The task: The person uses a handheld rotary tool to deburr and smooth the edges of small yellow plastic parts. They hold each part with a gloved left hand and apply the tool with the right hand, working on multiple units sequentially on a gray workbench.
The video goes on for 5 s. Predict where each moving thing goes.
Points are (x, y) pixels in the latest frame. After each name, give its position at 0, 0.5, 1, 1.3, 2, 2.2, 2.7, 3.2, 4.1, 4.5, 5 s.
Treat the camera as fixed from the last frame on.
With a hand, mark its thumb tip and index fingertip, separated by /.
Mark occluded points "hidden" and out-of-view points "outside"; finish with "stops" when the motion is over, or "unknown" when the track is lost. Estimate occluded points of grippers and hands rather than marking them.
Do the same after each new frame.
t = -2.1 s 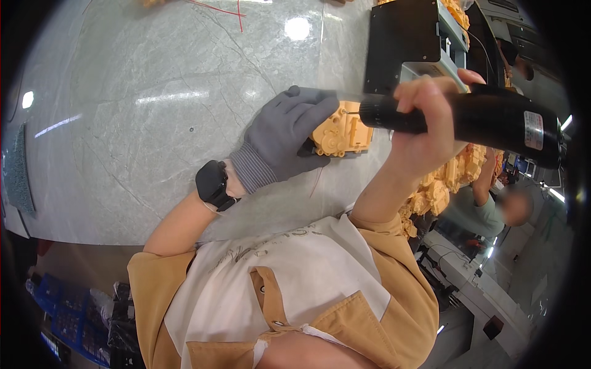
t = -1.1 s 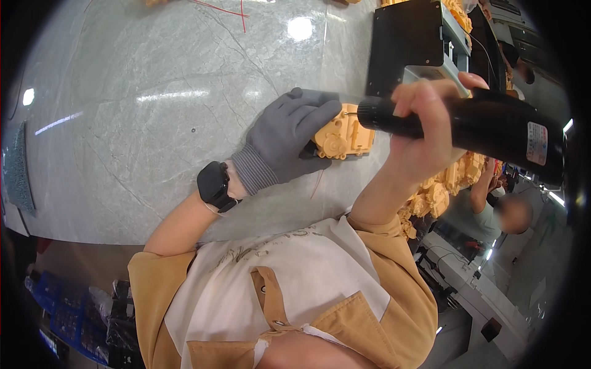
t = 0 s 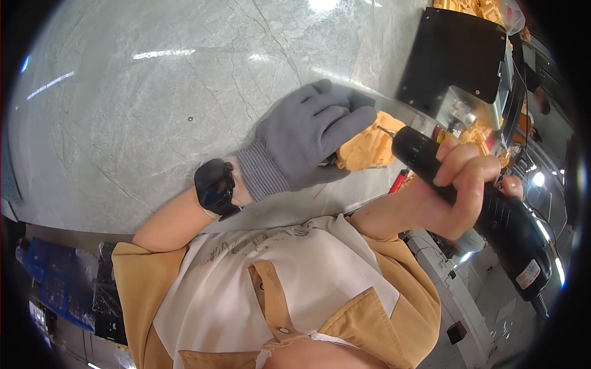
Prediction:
black electric rotary tool: (473, 196) (477, 192) (478, 182) (459, 256) (456, 195) (448, 191) (438, 195) (463, 211) (512, 174) (461, 268) (439, 267)
yellow plastic housing: (369, 143) (367, 141) (368, 138) (403, 190) (136, 214) hidden hidden hidden hidden hidden hidden
yellow plastic housing: hidden hidden hidden hidden hidden hidden (360, 90) (387, 119) (368, 148) (358, 149) (358, 149)
left hand: (346, 161)/(372, 114) (345, 160)/(373, 120) (356, 161)/(374, 91) (366, 187)/(409, 150) (128, 223)/(129, 209) (48, 191)/(14, 162) (322, 115)/(356, 24) (384, 171)/(421, 123) (349, 164)/(358, 111) (336, 169)/(350, 114) (328, 159)/(356, 113)
right hand: (480, 186)/(518, 179) (468, 178)/(524, 162) (486, 170)/(521, 152) (473, 268)/(495, 259) (465, 196)/(475, 170) (455, 180)/(467, 174) (434, 170)/(456, 173) (447, 174)/(457, 165) (511, 144)/(526, 152) (466, 270)/(511, 258) (427, 257)/(484, 238)

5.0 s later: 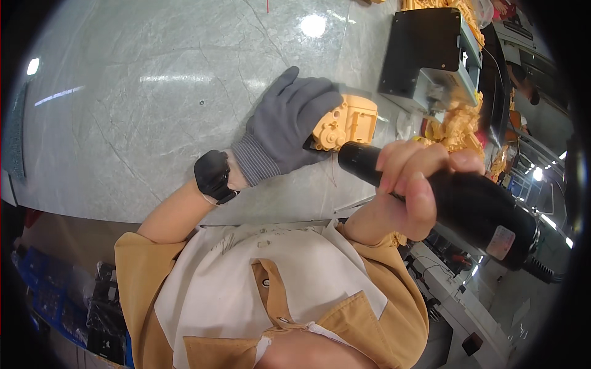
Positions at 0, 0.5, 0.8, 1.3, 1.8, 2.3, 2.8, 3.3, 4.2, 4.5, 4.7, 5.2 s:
black electric rotary tool: (439, 194) (444, 197) (502, 173) (466, 205) (457, 196) (454, 190) (494, 190) (484, 173) (464, 131) (478, 141) (465, 227) (443, 216)
yellow plastic housing: (345, 124) (346, 122) (349, 124) (348, 125) (348, 126) (349, 125) (349, 124) (348, 125) (345, 126) (352, 130) (341, 131) (351, 160)
gray plastic fixture: (342, 118) (342, 118) (342, 118) (342, 118) (342, 118) (342, 118) (342, 118) (342, 118) (342, 118) (342, 118) (335, 127) (348, 130)
left hand: (323, 147)/(340, 95) (322, 148)/(339, 97) (322, 148)/(341, 98) (320, 147)/(340, 98) (324, 150)/(341, 97) (324, 149)/(341, 100) (328, 151)/(339, 98) (330, 151)/(339, 91) (332, 154)/(344, 92) (334, 155)/(347, 96) (327, 134)/(324, 82) (337, 157)/(333, 108)
right hand: (422, 181)/(472, 156) (395, 181)/(440, 158) (510, 151)/(524, 153) (469, 200)/(497, 186) (446, 185)/(480, 167) (434, 173)/(467, 170) (501, 176)/(518, 173) (482, 152)/(499, 148) (438, 97)/(476, 94) (435, 105)/(468, 95) (462, 227)/(487, 211) (454, 215)/(472, 199)

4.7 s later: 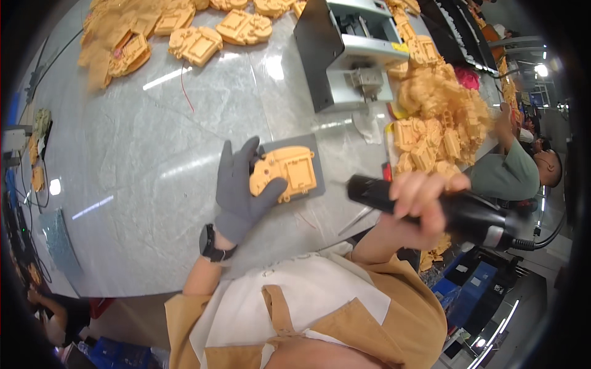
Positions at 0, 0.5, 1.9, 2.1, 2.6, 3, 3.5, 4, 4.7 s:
black electric rotary tool: (434, 207) (428, 199) (365, 179) (339, 182) (335, 181) (336, 186) (319, 182) (304, 180) (461, 195)
yellow plastic housing: (284, 173) (296, 193) (303, 187) (304, 188) (300, 187) (299, 185) (299, 185) (298, 186) (264, 181)
gray plastic fixture: (288, 169) (294, 167) (303, 169) (303, 169) (291, 169) (289, 168) (291, 168) (288, 168) (289, 184)
left hand: (279, 180)/(257, 141) (291, 196)/(267, 160) (302, 208)/(288, 162) (302, 208)/(287, 162) (307, 208)/(286, 160) (307, 203)/(283, 159) (309, 202)/(284, 160) (309, 202)/(281, 158) (273, 205)/(239, 168)
right hand: (429, 209)/(457, 173) (438, 192)/(453, 164) (403, 196)/(403, 138) (368, 201)/(362, 140) (360, 197)/(355, 143) (361, 201)/(358, 148) (332, 186)/(333, 144) (313, 186)/(305, 140) (490, 199)/(499, 177)

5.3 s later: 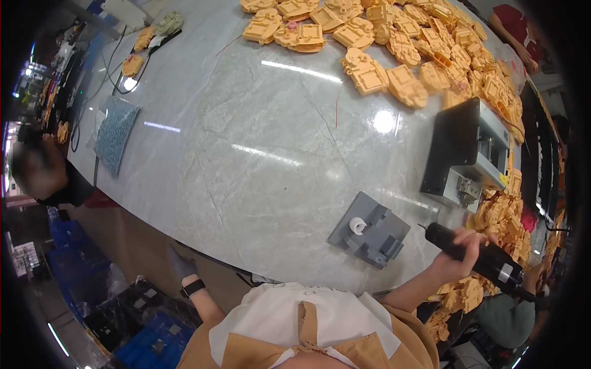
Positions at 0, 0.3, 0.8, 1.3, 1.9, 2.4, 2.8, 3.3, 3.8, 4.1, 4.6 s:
black electric rotary tool: (476, 256) (472, 268) (469, 278) (465, 278) (515, 246) (522, 216) (517, 204) (478, 275) (525, 238) (519, 211) (449, 280)
yellow plastic housing with red wire: (299, 37) (299, 37) (353, 140) (414, 245) (409, 249) (420, 233) (409, 223) (398, 221) (396, 220) (400, 222) (388, 220)
gray plastic fixture: (369, 230) (369, 230) (369, 230) (379, 239) (371, 233) (385, 213) stops
left hand: (190, 240)/(180, 233) (296, 64)/(305, 33) (322, 132)/(326, 103) (387, 226)/(410, 211) (370, 251)/(406, 214) (387, 243)/(418, 202) (369, 232)/(394, 195) stops
right hand: (476, 244)/(492, 230) (473, 257)/(493, 246) (471, 265)/(485, 257) (467, 266)/(482, 256) (521, 226)/(535, 222) (518, 193)/(531, 188) (506, 184)/(520, 177) (481, 270)/(511, 246) (526, 215)/(540, 212) (514, 185)/(526, 186) (442, 278)/(485, 258)

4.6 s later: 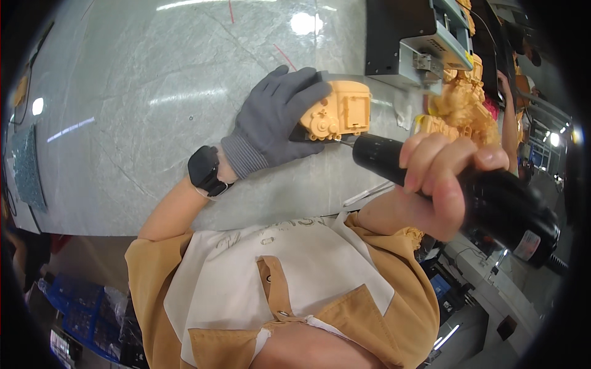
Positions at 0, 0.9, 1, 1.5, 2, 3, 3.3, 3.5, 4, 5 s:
black electric rotary tool: (457, 186) (441, 176) (471, 179) (500, 107) (467, 179) (451, 158) (519, 143) (502, 100) (469, 151) (416, 72)
yellow plastic housing with red wire: (336, 111) (335, 107) (337, 110) (336, 110) (335, 109) (334, 109) (335, 108) (337, 108) (333, 107) (324, 106)
gray plastic fixture: (331, 108) (331, 108) (331, 108) (331, 108) (331, 108) (331, 108) (331, 108) (331, 108) (327, 107) (312, 95)
right hand: (443, 183)/(503, 152) (383, 161)/(432, 128) (452, 173)/(494, 144) (488, 82)/(504, 83) (458, 171)/(498, 142) (425, 137)/(461, 114) (517, 119)/(527, 111) (493, 74)/(510, 78) (455, 143)/(501, 106) (406, 64)/(426, 28)

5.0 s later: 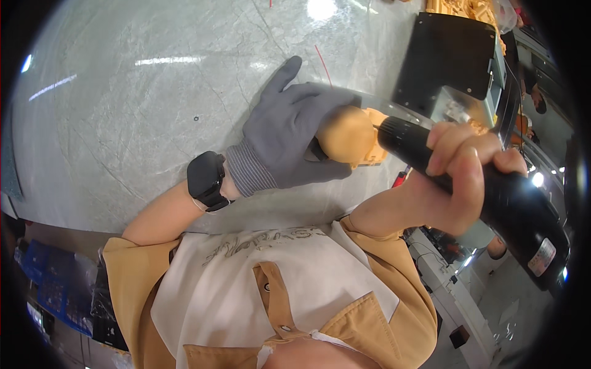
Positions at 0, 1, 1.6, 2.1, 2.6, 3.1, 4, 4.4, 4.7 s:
black electric rotary tool: (476, 183) (465, 256) (450, 274) (450, 269) (447, 267) (446, 266) (449, 248) (449, 248) (447, 271)
yellow plastic housing with red wire: (354, 137) (388, 211) (379, 233) (380, 235) (376, 232) (374, 235) (366, 200) (364, 209) (359, 223)
gray plastic fixture: (344, 122) (371, 164) stops
left hand: (341, 157)/(353, 100) (348, 202)/(391, 208) (355, 238)/(376, 238) (350, 241)/(378, 242) (343, 240)/(369, 239) (341, 243)/(358, 236) (370, 234)/(353, 169) (374, 248)/(360, 169) (353, 243)/(374, 204)
right hand: (470, 166)/(507, 151) (481, 271)/(497, 260) (464, 305)/(482, 290) (467, 300)/(487, 283) (466, 302)/(487, 282) (465, 301)/(484, 281) (473, 278)/(488, 259) (473, 278)/(488, 258) (470, 305)/(488, 283)

